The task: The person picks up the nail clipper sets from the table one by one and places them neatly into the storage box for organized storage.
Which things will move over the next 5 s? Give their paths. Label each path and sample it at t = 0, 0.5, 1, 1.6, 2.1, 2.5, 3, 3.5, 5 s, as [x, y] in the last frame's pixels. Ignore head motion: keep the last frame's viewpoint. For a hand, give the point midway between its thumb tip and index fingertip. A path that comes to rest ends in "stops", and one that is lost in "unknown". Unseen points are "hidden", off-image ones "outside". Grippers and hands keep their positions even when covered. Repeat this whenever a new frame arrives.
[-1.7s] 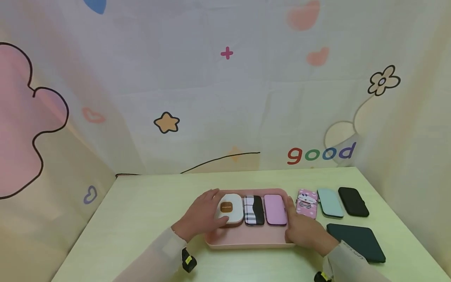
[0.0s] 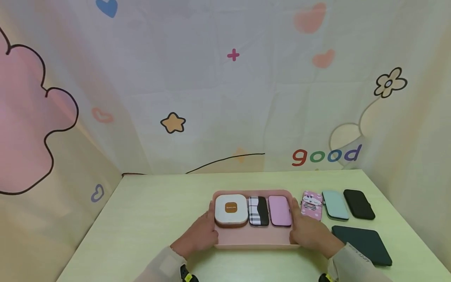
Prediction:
large dark green case: [362, 244] [362, 244] [362, 244] [362, 244] [362, 244] [358, 242] [344, 222] [313, 209] [254, 206]
right hand: [288, 212] [288, 211] [287, 211] [296, 206] [337, 235] [343, 237] [329, 221] [303, 207] [250, 204]

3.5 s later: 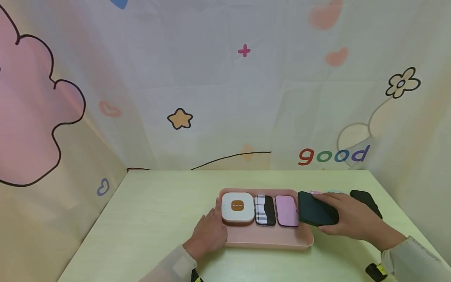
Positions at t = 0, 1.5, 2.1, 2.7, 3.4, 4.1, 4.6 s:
large dark green case: [321, 209] [262, 204] [250, 206] [241, 205] stops
right hand: [310, 207] [257, 202] [245, 203] [237, 203] [233, 202] [233, 202] [240, 201]

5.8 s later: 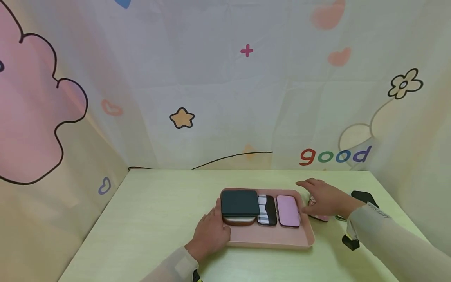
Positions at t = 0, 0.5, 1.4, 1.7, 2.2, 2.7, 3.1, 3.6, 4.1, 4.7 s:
pink cartoon-print case: [318, 210] [318, 210] [318, 206] [318, 206] [319, 204] [317, 200] [307, 198] [287, 203] [275, 205] [268, 207]
right hand: [294, 193] [308, 198] [307, 204] [307, 205] [308, 204] [305, 198] [296, 197] [278, 201] [267, 203] [259, 205]

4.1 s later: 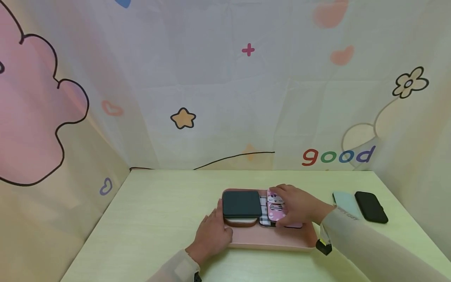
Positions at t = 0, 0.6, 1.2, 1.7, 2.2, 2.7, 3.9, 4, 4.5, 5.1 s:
right hand: [269, 204] [261, 206] [262, 208] [262, 208] [263, 207] [264, 208] [317, 197] [321, 200] [330, 205] [331, 203]

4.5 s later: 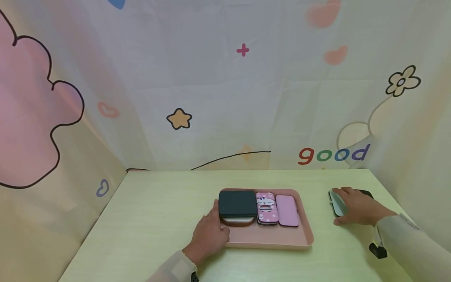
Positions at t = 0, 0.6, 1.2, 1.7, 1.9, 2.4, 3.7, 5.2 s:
mint green case: [341, 204] [341, 203] [341, 205] [341, 206] [340, 207] [334, 208] [305, 205] [289, 207]
right hand: [326, 203] [327, 201] [327, 203] [326, 204] [325, 205] [318, 205] [291, 201] [274, 205]

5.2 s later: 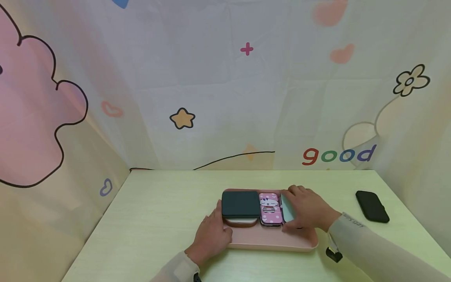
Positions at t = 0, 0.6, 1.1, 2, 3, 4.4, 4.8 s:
small black case: [372, 207] [372, 207] [372, 207] [372, 207] [372, 206] [364, 207] [357, 208]
right hand: [278, 206] [280, 207] [281, 207] [312, 194] [351, 196] [348, 200] [341, 204]

